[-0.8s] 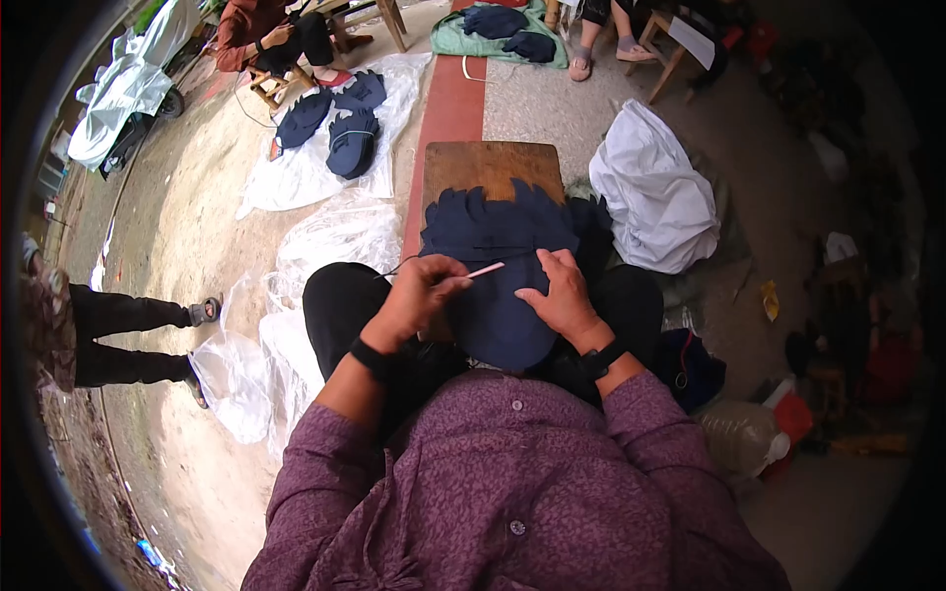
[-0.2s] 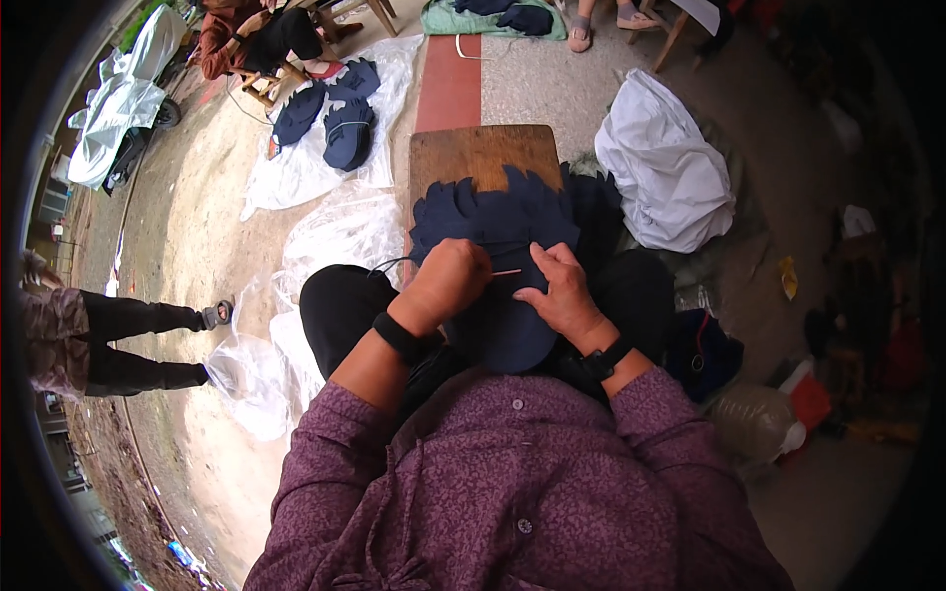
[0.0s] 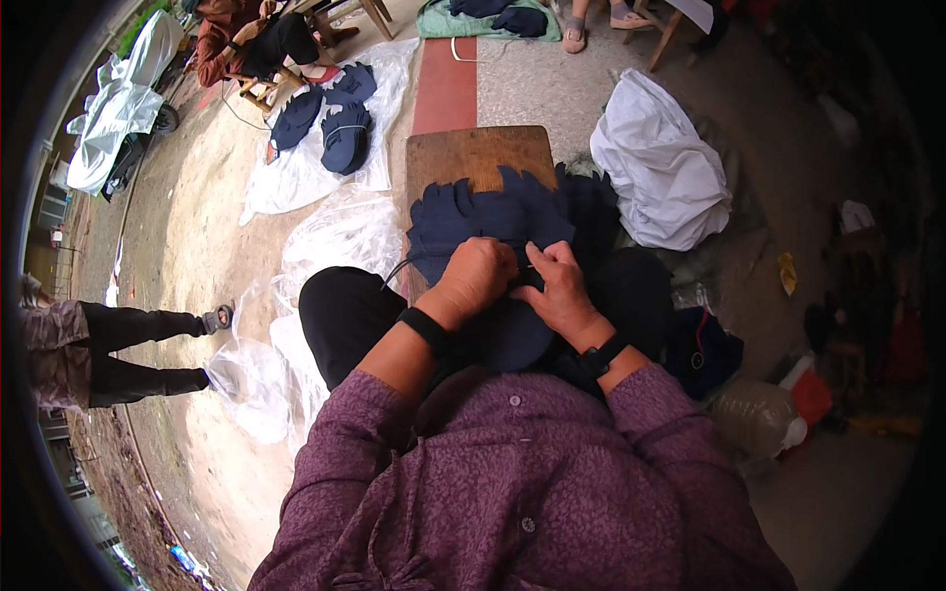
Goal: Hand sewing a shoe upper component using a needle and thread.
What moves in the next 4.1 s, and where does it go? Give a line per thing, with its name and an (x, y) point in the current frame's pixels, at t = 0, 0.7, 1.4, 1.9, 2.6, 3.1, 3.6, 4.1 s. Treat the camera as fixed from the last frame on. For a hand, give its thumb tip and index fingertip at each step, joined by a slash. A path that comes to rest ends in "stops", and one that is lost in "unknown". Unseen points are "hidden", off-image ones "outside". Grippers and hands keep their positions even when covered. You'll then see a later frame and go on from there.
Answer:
pink needle with dark thread: (494, 270) (481, 261) (480, 259) (503, 262) (546, 257) (545, 235) (664, 222) (764, 215)
navy fabric shoe upper: (500, 266) (491, 247) (485, 246) (500, 247) (501, 253) (489, 251) (497, 247) (502, 260)
left hand: (511, 271)/(509, 270) (499, 311)/(509, 277) (480, 302)/(493, 277) (505, 310)/(515, 283) (507, 313)/(517, 284) (510, 317)/(518, 285) stops
right hand: (518, 294)/(529, 246) (503, 266)/(506, 260) (503, 259)/(509, 256) (525, 268)/(526, 268) (563, 241)/(564, 251) (535, 246)/(530, 252) (654, 207)/(646, 218) (754, 220)/(746, 228)

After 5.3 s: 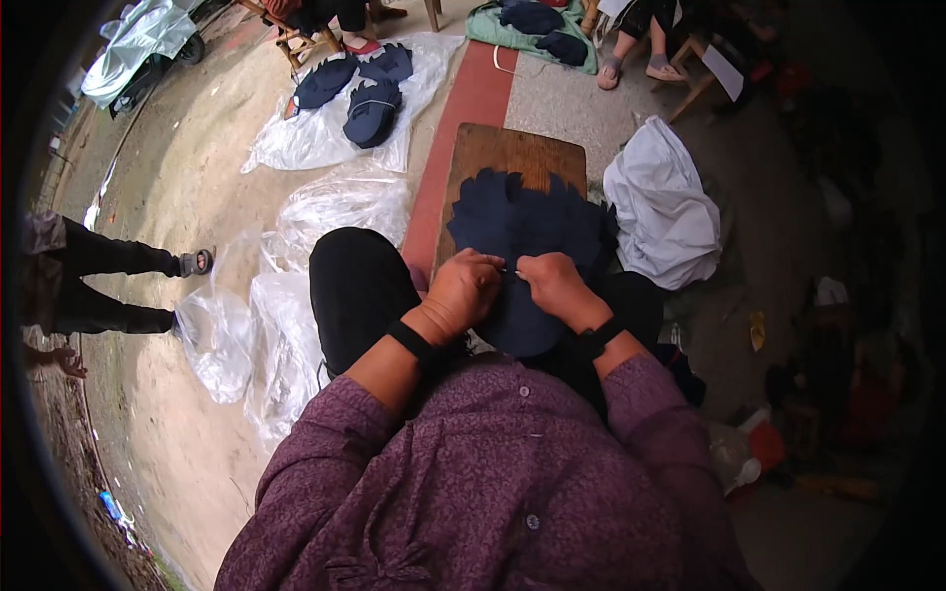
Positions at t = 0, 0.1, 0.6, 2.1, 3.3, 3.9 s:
pink needle with dark thread: (511, 270) (514, 271) (525, 273) (496, 259) (322, 200) (520, 267)
left hand: (492, 287)/(498, 282) (493, 282)/(504, 271) (490, 278)/(494, 267) (483, 224)/(487, 232) (326, 202)/(334, 196) (497, 277)/(495, 273)
right hand: (524, 271)/(529, 275) (521, 272)/(522, 272) (520, 308)/(521, 280) (523, 304)/(519, 277) (520, 302)/(520, 273) (534, 297)/(547, 277)

